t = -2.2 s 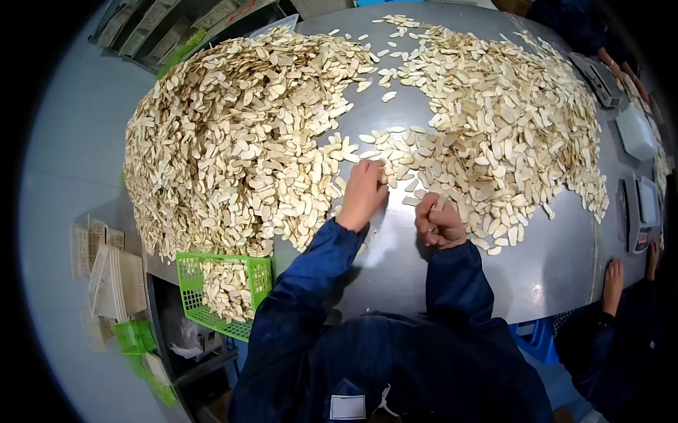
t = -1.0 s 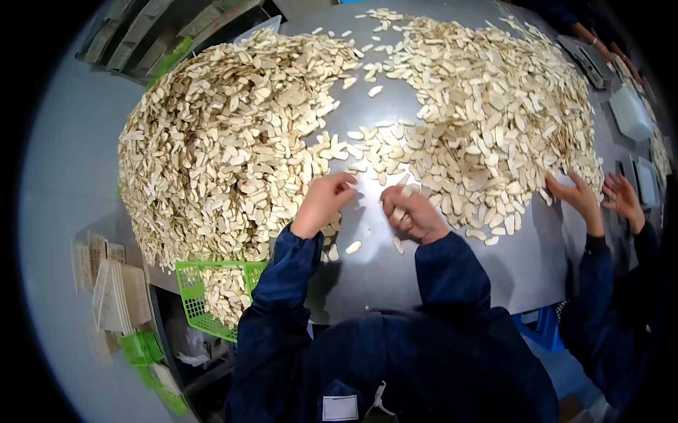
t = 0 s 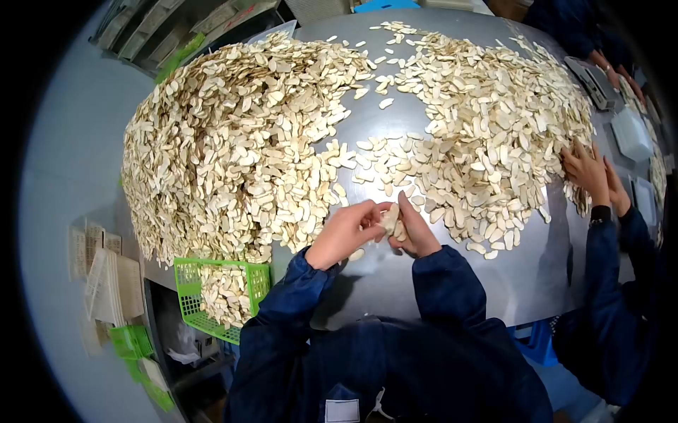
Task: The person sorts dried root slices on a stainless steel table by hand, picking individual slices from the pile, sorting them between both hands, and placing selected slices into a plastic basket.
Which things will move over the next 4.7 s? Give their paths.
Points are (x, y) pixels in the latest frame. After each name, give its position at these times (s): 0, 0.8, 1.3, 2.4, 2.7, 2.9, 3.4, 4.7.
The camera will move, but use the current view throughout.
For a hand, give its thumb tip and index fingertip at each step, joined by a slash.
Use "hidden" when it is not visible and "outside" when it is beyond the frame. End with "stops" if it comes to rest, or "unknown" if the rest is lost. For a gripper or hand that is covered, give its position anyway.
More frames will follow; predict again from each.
bunch of dried root slices: (394, 223) (372, 239) (370, 241) (369, 245) (367, 239) (366, 240) (391, 210) (391, 217)
pale oblong root slice: hidden hidden hidden hidden (429, 154) (417, 141) (400, 163) (368, 208)
left hand: (384, 229)/(378, 221) (394, 169)/(397, 151) (426, 127)/(431, 129) (438, 170)/(444, 162) (426, 145)/(427, 145) (415, 146)/(418, 137) (397, 169)/(398, 166) (364, 219)/(367, 231)
right hand: (401, 192)/(375, 210) (361, 241)/(358, 243) (360, 240)/(356, 243) (356, 241)/(355, 245) (358, 240)/(354, 240) (356, 240)/(351, 239) (405, 189)/(380, 191) (396, 193)/(376, 197)

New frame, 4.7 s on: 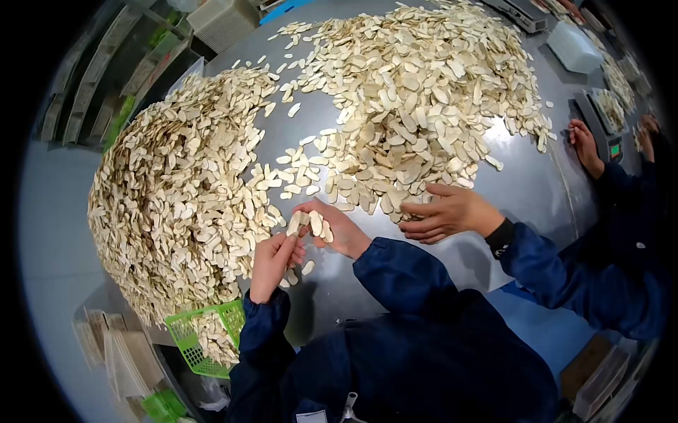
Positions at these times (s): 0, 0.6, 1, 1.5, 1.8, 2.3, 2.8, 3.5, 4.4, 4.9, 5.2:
bunch of dried root slices: (318, 225) (313, 249) (327, 253) (325, 245) (318, 229) (322, 228) (321, 232) (319, 233) (319, 227) (325, 252) (327, 279)
thin pale root slice: hidden hidden hidden hidden hidden hidden hidden (333, 146) (314, 176) hidden hidden
left hand: (293, 236)/(302, 245) (314, 197)/(298, 175) (398, 171)/(382, 139) (286, 146)/(283, 140) (292, 143)/(289, 140) (298, 176)/(298, 172) (339, 154)/(342, 150) (328, 143)/(329, 147) (306, 177)/(309, 172) (319, 227)/(313, 195) (400, 200)/(388, 159)
right hand: (313, 200)/(297, 211) (304, 252)/(302, 255) (325, 264)/(319, 266) (323, 257)/(317, 260) (304, 228)/(304, 232) (312, 209)/(307, 222) (302, 226)/(305, 237) (301, 225)/(305, 238) (310, 202)/(301, 221) (309, 250)/(309, 268) (326, 298)/(328, 307)

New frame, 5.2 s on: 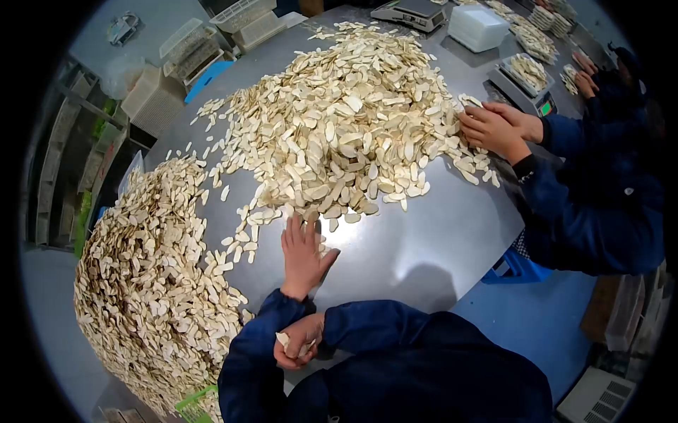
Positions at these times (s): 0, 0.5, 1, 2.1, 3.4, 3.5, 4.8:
bunch of dried root slices: (288, 343) (287, 335) (286, 338) (267, 354) (274, 351) (273, 351) (278, 376)
left hand: (336, 252)/(312, 218) (383, 247)/(396, 217) (261, 237)/(243, 213) (259, 333)/(259, 339) (265, 331)/(270, 338) (264, 332)/(268, 339) (273, 360)/(278, 368)
right hand: (292, 359)/(298, 365) (288, 347)/(293, 356) (275, 349)/(285, 355) (323, 231)/(323, 219) (271, 193)/(272, 184) (291, 182)/(288, 174) (238, 337)/(224, 335)

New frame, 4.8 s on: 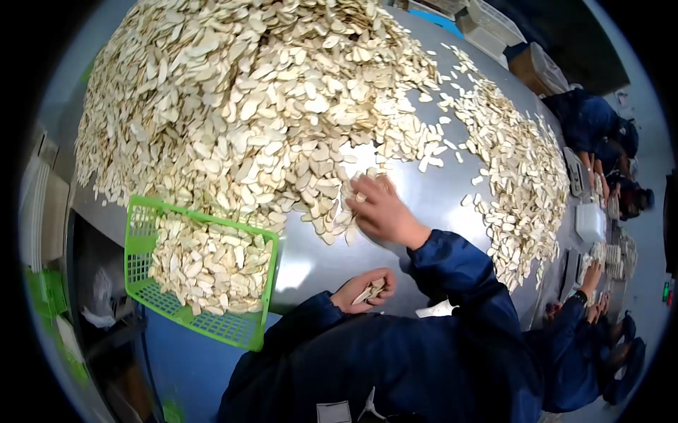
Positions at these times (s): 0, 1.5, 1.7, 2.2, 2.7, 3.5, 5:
left hand: (385, 273)/(386, 284) (374, 258)/(384, 265) (366, 252)/(386, 252) (371, 259)/(372, 271) (373, 259)/(373, 272) (373, 258)/(373, 271) (379, 262)/(396, 262)
right hand: (361, 220)/(353, 204) (363, 198)/(373, 197) (395, 232)/(395, 225) (418, 196)/(415, 188) (438, 209)/(441, 200) (396, 229)/(395, 224) (419, 234)/(418, 231)

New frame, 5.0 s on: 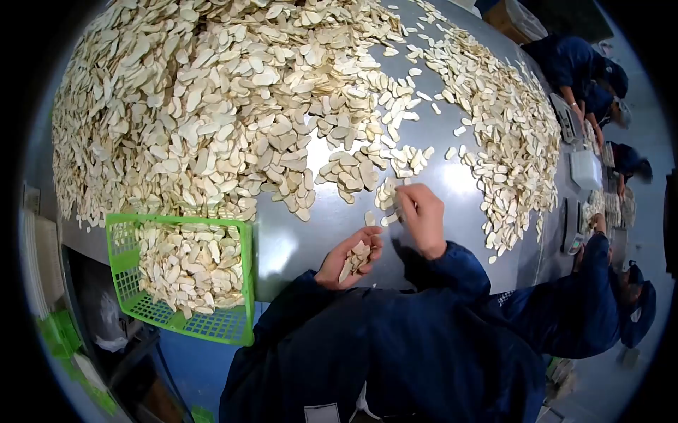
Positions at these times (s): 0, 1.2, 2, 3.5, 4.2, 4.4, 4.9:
bunch of dried root slices: (355, 259) (356, 262) (357, 264) (359, 265) (361, 275) (361, 284) (367, 270)
left hand: (360, 233)/(379, 230) (363, 236)/(376, 238) (365, 236)/(375, 241) (362, 239)/(376, 245) (366, 254)/(379, 257) (369, 263)/(382, 270) (379, 249)/(385, 259)
right hand: (398, 196)/(398, 192) (434, 189)/(434, 180) (465, 182)/(465, 174) (458, 184)/(458, 179) (392, 181)/(397, 163) (348, 188)/(350, 162) (420, 184)/(421, 176)

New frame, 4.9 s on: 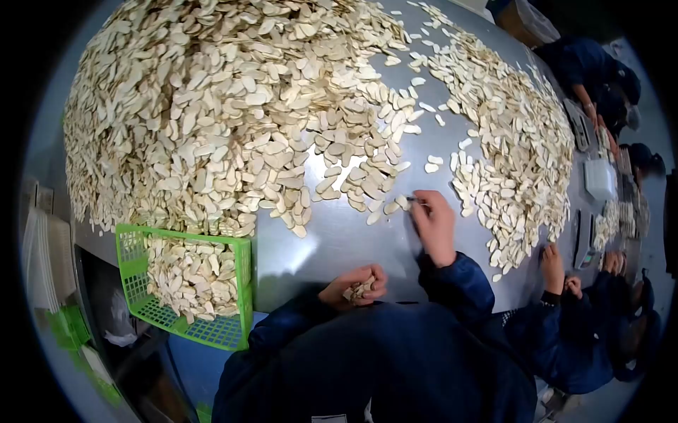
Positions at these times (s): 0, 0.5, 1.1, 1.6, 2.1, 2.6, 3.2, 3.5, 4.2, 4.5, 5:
bunch of dried root slices: (358, 290) (362, 282) (366, 284) (366, 286) (363, 285) (360, 281) (400, 263) (414, 266) (409, 263) (403, 269) (402, 272)
small pale root slice: hidden (392, 216) (429, 183) hidden hidden hidden hidden hidden hidden hidden hidden
flat oval root slice: hidden hidden hidden hidden hidden (402, 212) (426, 244) (425, 247) (417, 244) (409, 250) (409, 256)
left hand: (371, 270)/(376, 279) (375, 265)/(382, 273) (375, 266)/(384, 272) (373, 266)/(382, 271) (371, 262)/(377, 271) (363, 258)/(370, 264) (407, 248)/(417, 230) (427, 253)/(432, 246) (420, 246)/(425, 240) (411, 251)/(416, 246) (411, 257)/(417, 251)
right hand: (417, 203)/(419, 194) (399, 216)/(404, 216) (422, 189)/(425, 195) (404, 215)/(415, 197) (437, 200)/(439, 190) (407, 222)/(411, 223) (436, 251)/(430, 255) (437, 257)/(431, 265) (430, 256)/(422, 258) (424, 258)/(417, 262) (430, 260)/(422, 258)

